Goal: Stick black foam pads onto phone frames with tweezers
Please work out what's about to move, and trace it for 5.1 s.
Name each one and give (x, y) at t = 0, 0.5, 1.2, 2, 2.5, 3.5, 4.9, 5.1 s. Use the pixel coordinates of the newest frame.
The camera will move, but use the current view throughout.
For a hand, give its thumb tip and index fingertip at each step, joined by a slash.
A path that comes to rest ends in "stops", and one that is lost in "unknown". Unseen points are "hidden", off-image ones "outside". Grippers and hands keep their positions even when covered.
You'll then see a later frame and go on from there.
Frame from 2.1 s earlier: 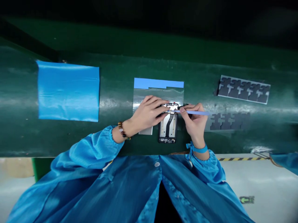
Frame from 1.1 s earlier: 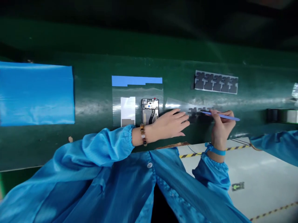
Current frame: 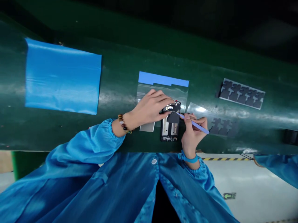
blue tweezers: (193, 123) (192, 123) (174, 126) (191, 142) (185, 143) (222, 141) (219, 133) (228, 135)
black phone frame: (171, 121) (170, 121) (170, 120) (169, 123) (171, 121) (186, 114) hidden hidden
clear film with a few black foam pads: (215, 125) (215, 125) (215, 125) (215, 125) (215, 125) (215, 125) (226, 130) (223, 135)
short white strip with grey stickers: (147, 126) (147, 126) (150, 112) (153, 107) stops
left hand: (171, 113)/(176, 105) (171, 114)/(176, 108) (149, 129)/(152, 125) (158, 142)/(160, 141) (162, 146)/(165, 146) (179, 125)/(187, 120) (172, 106)/(169, 100) (111, 139)/(110, 135)
right hand: (190, 118)/(196, 127) (189, 118)/(194, 126) (168, 126)/(176, 129) (184, 137)/(192, 142) (179, 142)/(185, 146) (224, 141)/(220, 135) (211, 137)/(217, 129) (222, 141)/(227, 129)

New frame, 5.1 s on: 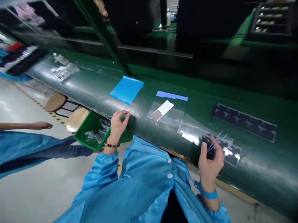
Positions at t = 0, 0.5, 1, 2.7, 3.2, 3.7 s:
blue tweezers: (215, 144) (222, 148) (281, 180) (231, 147) outside (228, 138)
clear film with a few black foam pads: (210, 142) (218, 142) (270, 174) (225, 149) (292, 110) hidden
left hand: (133, 116)/(133, 116) (203, 145)/(211, 131) (205, 147)/(217, 138) unknown
right hand: (207, 147)/(216, 140) (209, 150)/(229, 145) (267, 173)/(296, 186) (233, 146)/(252, 150) outside (268, 161)/(250, 156)

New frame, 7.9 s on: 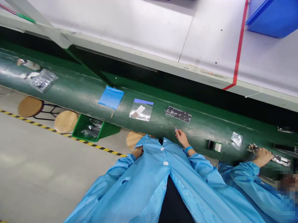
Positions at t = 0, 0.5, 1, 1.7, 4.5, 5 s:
blue tweezers: (176, 131) (177, 129) (172, 130) (167, 132) (150, 136) (133, 158)
right hand: (178, 132)/(178, 135) (178, 132)/(178, 135) (174, 132)/(173, 134) (169, 134)/(168, 135) (153, 140)/(153, 139) (147, 144)/(150, 142)

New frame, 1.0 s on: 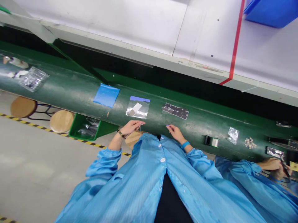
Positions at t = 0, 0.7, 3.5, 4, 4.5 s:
blue tweezers: (168, 127) (163, 130) (146, 134) (129, 157) hidden
left hand: (146, 128)/(147, 130) (125, 121)/(128, 121) unknown
right hand: (170, 129)/(169, 131) (165, 131)/(164, 133) (149, 138)/(149, 137) (143, 143)/(146, 140) (156, 131)/(158, 132)

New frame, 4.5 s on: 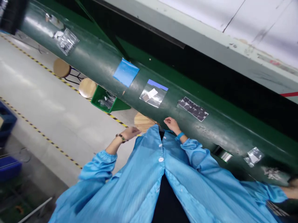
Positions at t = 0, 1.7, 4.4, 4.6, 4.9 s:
short white strip with grey stickers: (150, 95) (146, 64) hidden hidden hidden
clear plastic bag with white label: hidden outside (239, 146) (204, 139) (208, 146)
long white paper strip: hidden hidden (208, 133) (183, 134) (194, 130)

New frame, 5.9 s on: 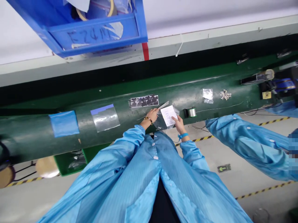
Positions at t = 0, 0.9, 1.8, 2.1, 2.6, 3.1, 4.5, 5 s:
full sheet of black foam pads: (144, 101) (146, 102) (144, 109) (158, 122) (164, 124) (164, 121) (163, 117) (158, 114)
clear plastic bag with white label: (167, 118) (163, 119) (160, 117) (161, 120) (161, 119) (159, 110) (156, 115) (136, 118)
long white paper strip: (162, 106) (154, 111) stops
blue plastic sheet: (64, 124) (64, 124) (64, 124) (64, 124) (64, 124) (64, 124) (64, 124) (89, 120)
left hand: (159, 118)/(163, 112) (145, 109)/(143, 98) (141, 114)/(141, 111) (156, 125)/(157, 121) (165, 118)/(165, 117) (165, 115)/(164, 112) (155, 121)/(156, 119) unknown
right hand: (175, 118)/(175, 119) (170, 116)/(170, 113) (170, 108)/(169, 107) (168, 108)/(168, 109) (166, 110)/(166, 110) (174, 113)/(177, 113) (172, 112)/(177, 113) (141, 122)/(146, 120)

